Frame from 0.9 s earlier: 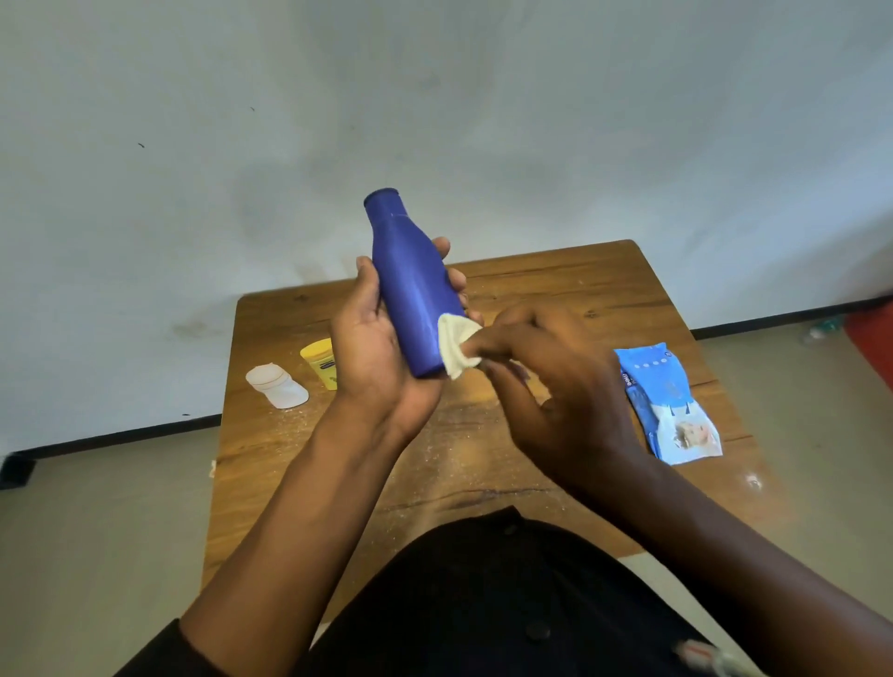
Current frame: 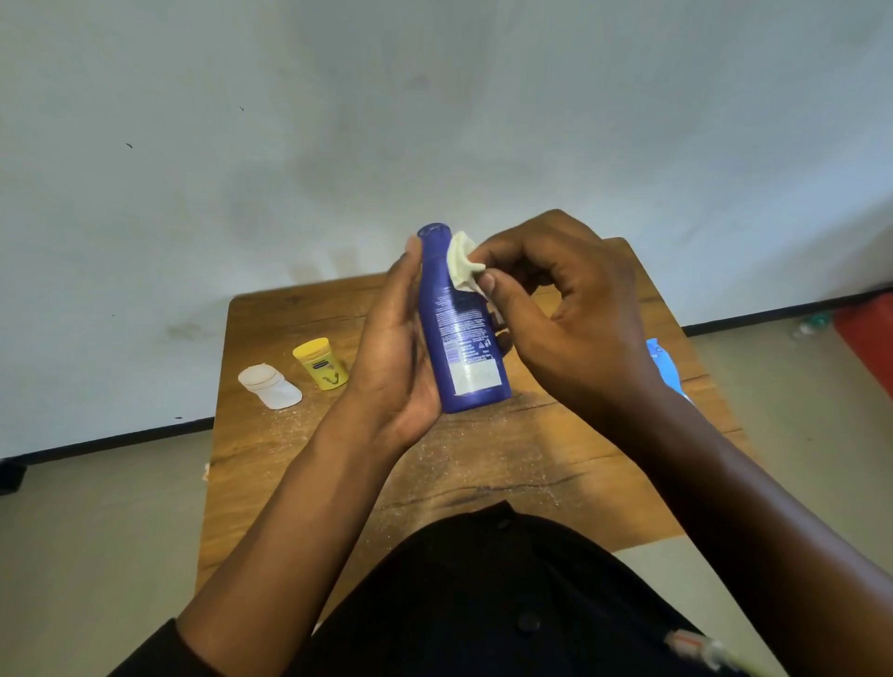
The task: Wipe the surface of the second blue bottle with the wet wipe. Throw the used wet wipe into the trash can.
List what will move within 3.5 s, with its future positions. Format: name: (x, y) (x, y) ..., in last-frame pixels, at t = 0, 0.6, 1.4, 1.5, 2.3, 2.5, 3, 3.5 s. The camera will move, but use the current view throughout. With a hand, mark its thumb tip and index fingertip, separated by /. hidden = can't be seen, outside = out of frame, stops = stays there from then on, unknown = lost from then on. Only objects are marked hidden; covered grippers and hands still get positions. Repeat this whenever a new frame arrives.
blue lotion bottle: (459, 324) (428, 308) (442, 320) (442, 325) (454, 348) stops
white wet wipe: (463, 262) (467, 375) (507, 371) (511, 375) (512, 374) (511, 371) (518, 364) (441, 394)
left hand: (433, 254)/(485, 264) (410, 257)/(429, 264) (441, 312)/(438, 293) (441, 320)/(440, 301) (446, 343)/(451, 320) (448, 345)/(451, 316) (469, 322)/(474, 289) (434, 390)/(422, 364)
right hand: (490, 272)/(483, 261) (484, 388)/(476, 376) (520, 379)/(512, 366) (525, 382)/(517, 370) (524, 379)/(517, 368) (522, 377)/(517, 367) (525, 362)/(520, 350) (448, 377)/(437, 372)

